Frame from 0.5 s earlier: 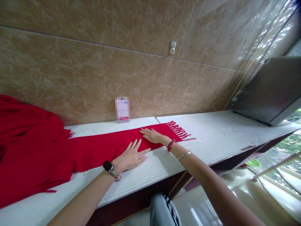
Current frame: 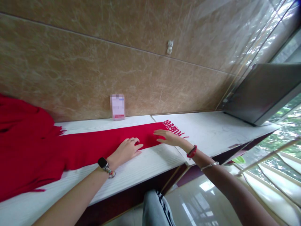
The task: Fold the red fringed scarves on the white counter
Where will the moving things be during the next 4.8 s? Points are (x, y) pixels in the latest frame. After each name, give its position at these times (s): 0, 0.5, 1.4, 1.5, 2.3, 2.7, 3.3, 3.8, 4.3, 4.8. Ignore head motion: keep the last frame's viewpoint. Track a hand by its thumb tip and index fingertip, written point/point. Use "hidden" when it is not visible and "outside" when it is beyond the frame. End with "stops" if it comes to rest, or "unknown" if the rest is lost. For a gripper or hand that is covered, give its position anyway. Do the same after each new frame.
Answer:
left hand: (140, 151)/(143, 146) (141, 146)/(142, 146) (144, 142)/(148, 142) (144, 143)/(148, 144) (151, 152)/(150, 145) (147, 145)/(148, 142) (143, 146)/(143, 138) stops
right hand: (157, 139)/(153, 134) (155, 143)/(151, 143) (159, 139)/(154, 141) (158, 140)/(155, 143) (157, 142)/(152, 141) (155, 141)/(150, 139) (155, 138)/(150, 135) (152, 138)/(148, 133) (146, 137)/(141, 133) (150, 130)/(147, 125)

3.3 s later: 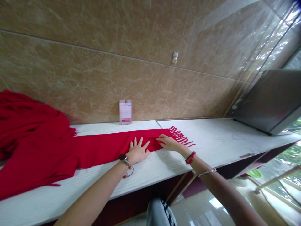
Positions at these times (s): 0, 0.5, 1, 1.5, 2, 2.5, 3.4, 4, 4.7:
right hand: (160, 143)/(155, 140) (158, 142)/(153, 138) (152, 141)/(146, 137) (156, 134)/(153, 129) unknown

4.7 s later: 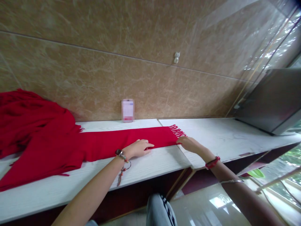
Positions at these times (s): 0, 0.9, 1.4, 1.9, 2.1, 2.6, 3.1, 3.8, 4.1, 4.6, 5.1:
left hand: (150, 149)/(155, 146) (146, 144)/(148, 138) (117, 135)/(119, 131) (123, 141)/(123, 132) (118, 151)/(121, 142) (107, 146)/(109, 138) (112, 143)/(115, 136) (117, 145)/(117, 138) (115, 137)/(117, 130) (105, 137)/(103, 137) (97, 135)/(97, 135)

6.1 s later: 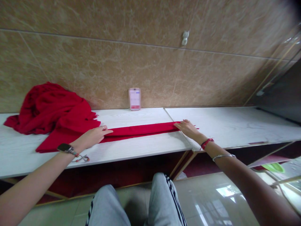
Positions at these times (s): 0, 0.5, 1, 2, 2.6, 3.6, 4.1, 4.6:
left hand: (103, 134)/(112, 131) (103, 136)/(113, 135) (102, 140)/(113, 138) (138, 134)/(143, 129) (138, 134)/(142, 129) (138, 134)/(141, 128) (138, 134)/(137, 126) (130, 132)/(128, 126)
right hand: (180, 127)/(174, 124) (181, 129)/(176, 127) (182, 131)/(175, 128) (166, 124)/(161, 120) (182, 130)/(177, 129) (182, 128)/(177, 126) (147, 128)/(146, 122) (157, 129)/(154, 125)

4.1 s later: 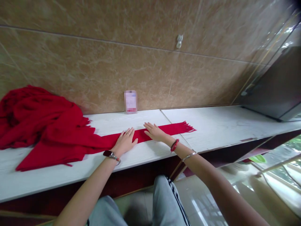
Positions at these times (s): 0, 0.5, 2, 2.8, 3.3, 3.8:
left hand: (137, 139)/(135, 130) (128, 137)/(126, 131) (124, 138)/(124, 131) (124, 138)/(124, 131) (124, 137)/(124, 131) (137, 135)/(140, 129)
right hand: (147, 132)/(144, 126) (156, 133)/(153, 128) (181, 128)/(177, 124) (136, 136)/(134, 130) (176, 129)/(172, 126) (166, 127)/(163, 122)

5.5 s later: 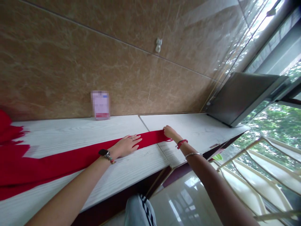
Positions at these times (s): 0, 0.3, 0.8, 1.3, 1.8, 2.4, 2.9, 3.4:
red fringed scarf: (109, 149) (109, 149) (108, 149) (107, 149) (100, 156) (97, 156) stops
left hand: (138, 146)/(142, 141) (138, 146)/(142, 140) (138, 146)/(142, 140) (135, 147)/(138, 141) (70, 171)/(80, 157) (71, 177)/(83, 161) (78, 164)/(89, 153) (79, 169)/(92, 156)
right hand: (165, 132)/(162, 132) (163, 132)/(157, 131) (165, 136)/(159, 135) (161, 137)/(155, 135) (106, 154)/(101, 148) (103, 165)/(93, 158) (100, 170)/(89, 168) (101, 165)/(93, 157)

